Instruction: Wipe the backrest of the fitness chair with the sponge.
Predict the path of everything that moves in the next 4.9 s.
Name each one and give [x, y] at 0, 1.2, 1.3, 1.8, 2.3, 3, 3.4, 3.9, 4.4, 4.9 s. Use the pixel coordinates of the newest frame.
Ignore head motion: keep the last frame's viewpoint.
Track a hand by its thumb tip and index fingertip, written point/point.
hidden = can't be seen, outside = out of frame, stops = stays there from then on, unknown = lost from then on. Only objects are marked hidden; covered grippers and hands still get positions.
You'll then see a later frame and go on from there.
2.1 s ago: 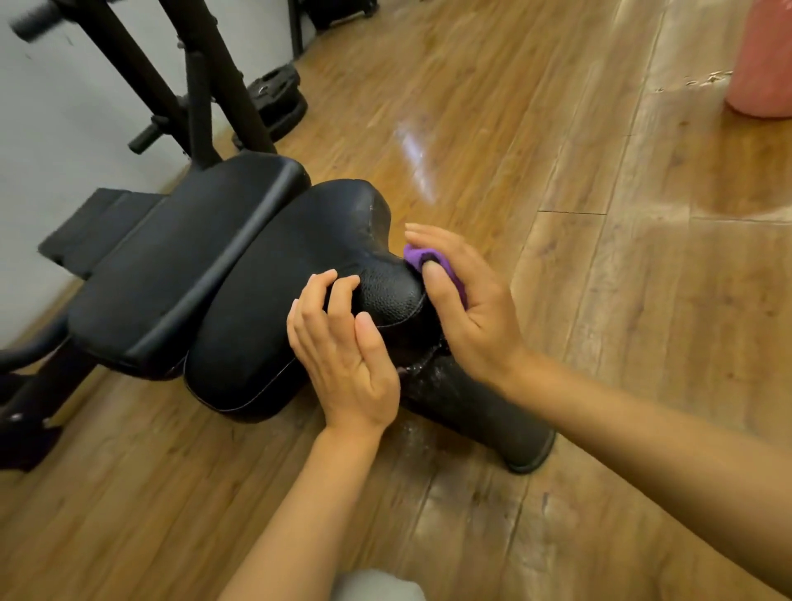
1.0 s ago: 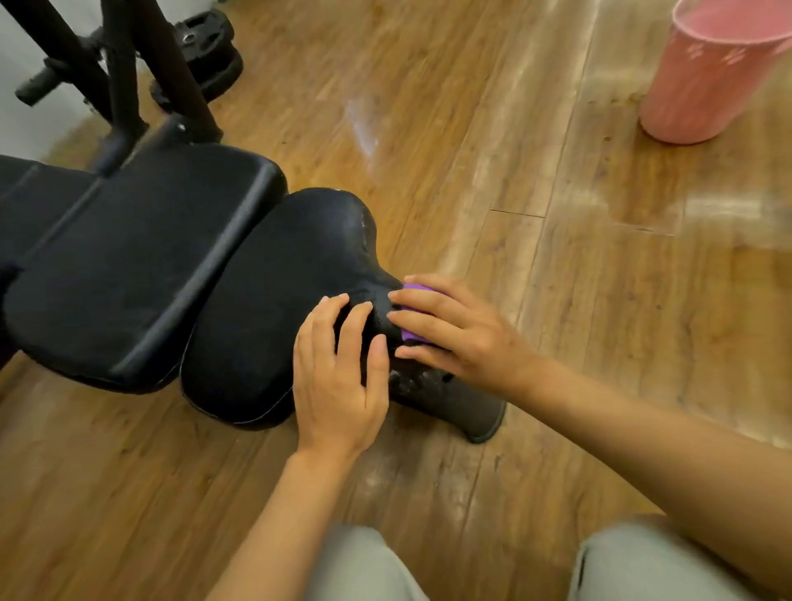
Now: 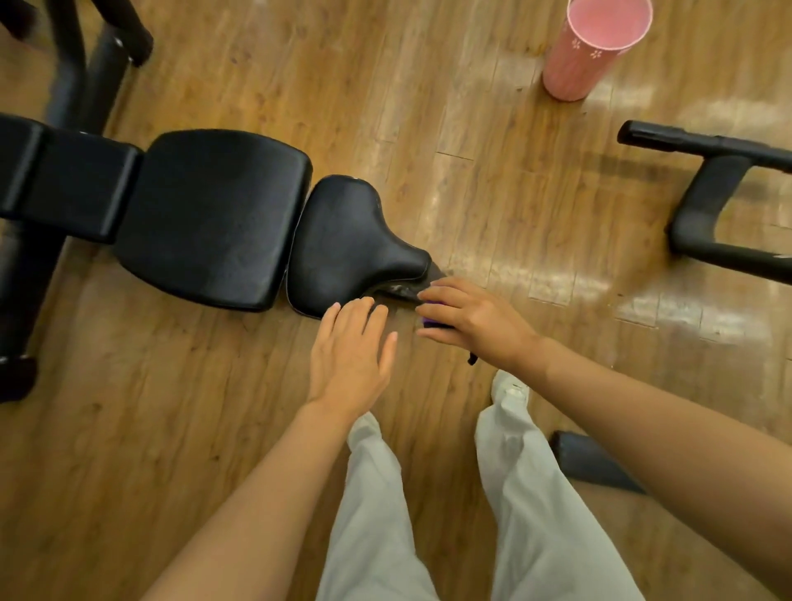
purple and black sponge cloth: [436, 316] outside outside outside outside outside [422, 154] [420, 242] [423, 253] [409, 245]
left hand: [388, 330]/[375, 310] [562, 19]/outside outside outside outside [481, 38]/[470, 102] [464, 179]/[458, 214] [434, 254]/[430, 271] [434, 268]/[423, 276] [432, 264]/[425, 273]
right hand: [420, 326]/[422, 310] outside outside outside outside outside/[390, 16] [432, 158]/[418, 175] [420, 247]/[414, 254] [429, 256]/[419, 257] [398, 238]/[409, 246]

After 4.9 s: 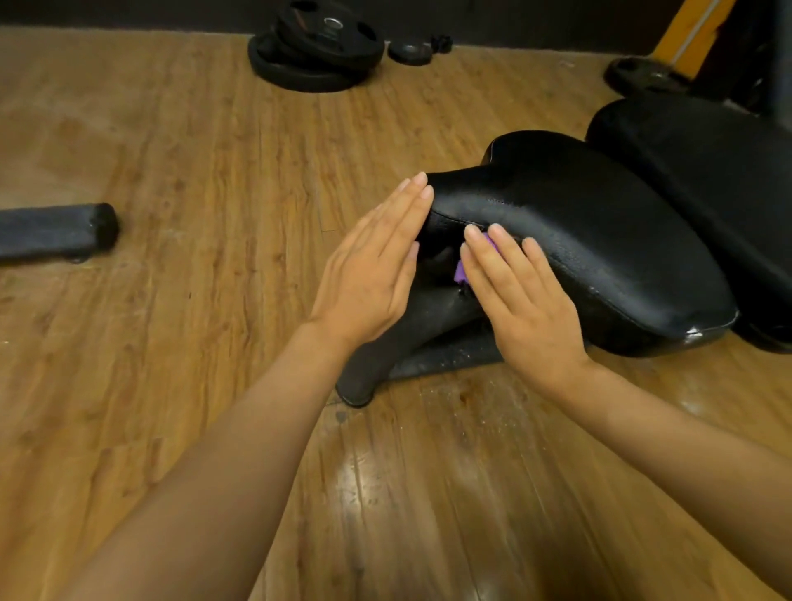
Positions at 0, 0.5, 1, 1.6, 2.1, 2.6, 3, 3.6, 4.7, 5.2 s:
purple and black sponge cloth: [473, 263] [436, 239] [457, 252] [489, 270] [523, 281] [561, 294] [593, 304] [606, 326] [721, 318] [698, 314]
left hand: [405, 241]/[416, 188] [401, 234]/[412, 185] [405, 233]/[413, 185] [415, 233]/[412, 179] [434, 231]/[436, 187] [457, 238]/[465, 200] [504, 234]/[515, 204] [509, 249]/[518, 210] [637, 304]/[640, 266] [645, 301]/[636, 267]
right hand: [501, 273]/[476, 235] [409, 257]/[443, 192] [457, 246]/[479, 206] [516, 276]/[512, 231] [529, 255]/[517, 208] [505, 246]/[531, 190] [598, 320]/[574, 279] [600, 326]/[607, 280] [716, 322]/[746, 283] [685, 316]/[705, 279]

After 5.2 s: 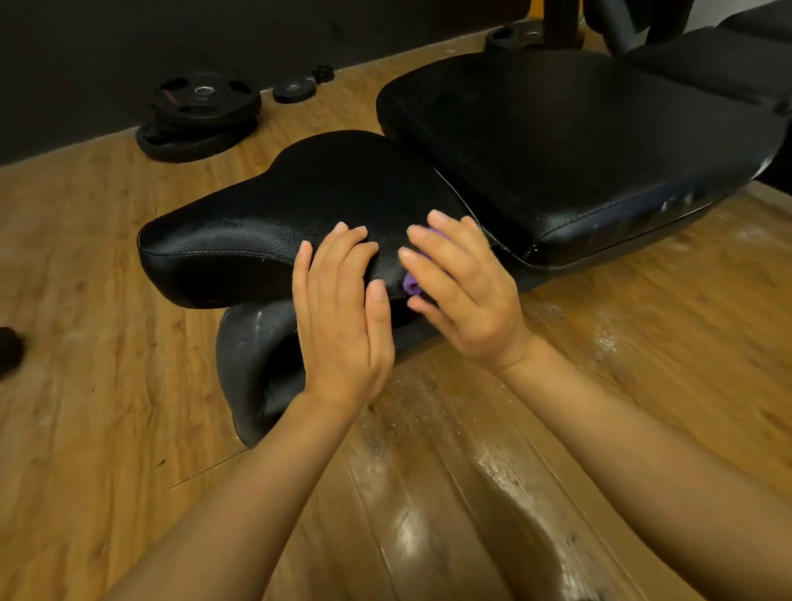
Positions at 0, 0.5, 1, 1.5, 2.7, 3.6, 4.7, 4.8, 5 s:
purple and black sponge cloth: [421, 270] [415, 266] [442, 253] [428, 258] [534, 236] [678, 176] [647, 187] [638, 192] [658, 189]
left hand: [367, 273]/[369, 241] [375, 276]/[371, 244] [380, 286]/[367, 239] [405, 291]/[374, 240] [473, 269]/[454, 242] [596, 237]/[581, 190] [606, 228]/[572, 187] stops
right hand: [411, 276]/[410, 234] [406, 267]/[407, 235] [430, 253]/[429, 219] [408, 262]/[405, 231] [529, 244]/[521, 204] [662, 202]/[675, 158] [634, 222]/[628, 191] [628, 223]/[619, 197] [654, 208]/[644, 190]

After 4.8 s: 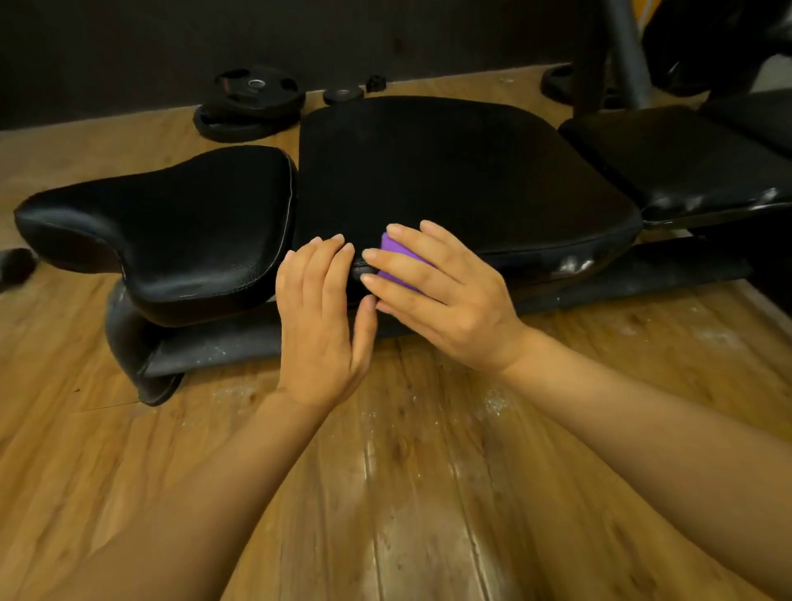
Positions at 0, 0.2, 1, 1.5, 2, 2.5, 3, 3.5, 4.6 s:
purple and black sponge cloth: [398, 260] [428, 262] [508, 251] [575, 230] [636, 219] [608, 263] [515, 277] [527, 277] [358, 292]
left hand: [366, 288]/[342, 244] [365, 289]/[343, 246] [451, 265]/[428, 232] [451, 261]/[438, 228] [454, 263]/[431, 228] [454, 264]/[435, 227] [443, 277]/[436, 229] [363, 290]/[348, 235] [324, 292]/[322, 242]
right hand: [387, 287]/[372, 261] [429, 279]/[404, 260] [498, 268]/[492, 241] [566, 248]/[568, 214] [638, 222]/[645, 188] [575, 274]/[640, 242] [497, 289]/[505, 265] [494, 306]/[518, 266] [356, 307]/[348, 288]

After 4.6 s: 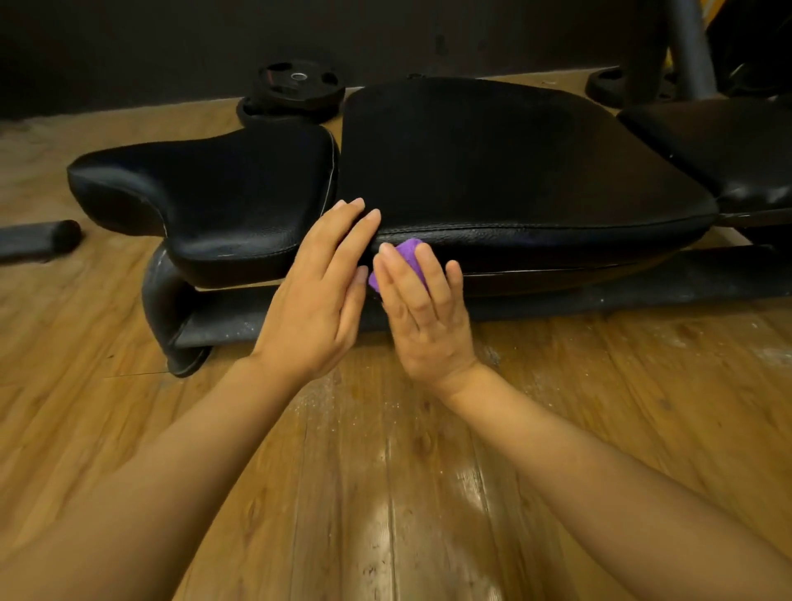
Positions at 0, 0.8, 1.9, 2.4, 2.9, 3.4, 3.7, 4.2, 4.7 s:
purple and black sponge cloth: [398, 263] [337, 240] [349, 250] [494, 257] [708, 261] outside [788, 194] [733, 192] [731, 187]
left hand: [362, 263]/[364, 209] [293, 265]/[289, 227] [301, 251]/[296, 221] [437, 253]/[426, 219] [680, 248]/[642, 221] [775, 222]/[728, 200] [748, 209]/[705, 196] [717, 210]/[698, 192] [714, 207]/[697, 188]
right hand: [393, 282]/[391, 253] [326, 260]/[306, 232] [329, 248]/[335, 214] [474, 251]/[475, 220] [688, 257]/[683, 229] outside [782, 189]/[775, 163] [731, 204]/[739, 164] [730, 200]/[734, 163]

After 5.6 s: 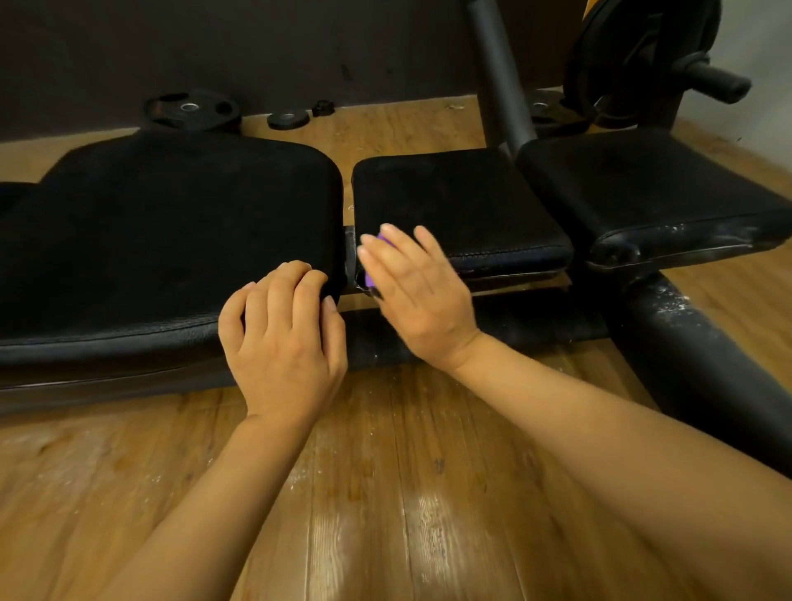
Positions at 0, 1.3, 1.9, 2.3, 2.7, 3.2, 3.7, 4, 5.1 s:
purple and black sponge cloth: [376, 263] [431, 276] [357, 263] [447, 273] [545, 253] [600, 236] [685, 208] [642, 213] outside
left hand: [319, 294]/[309, 274] [322, 305]/[310, 275] [318, 308]/[310, 275] [329, 307]/[314, 278] [430, 296]/[415, 258] [534, 255]/[520, 220] [546, 255]/[530, 220] [542, 255]/[528, 220] [542, 258]/[523, 223]
right hand: [383, 272]/[371, 240] [457, 275]/[439, 249] [360, 286]/[346, 251] [459, 274]/[451, 237] [545, 257]/[554, 211] [595, 249]/[613, 196] [694, 202]/[708, 172] [619, 221]/[620, 200] outside

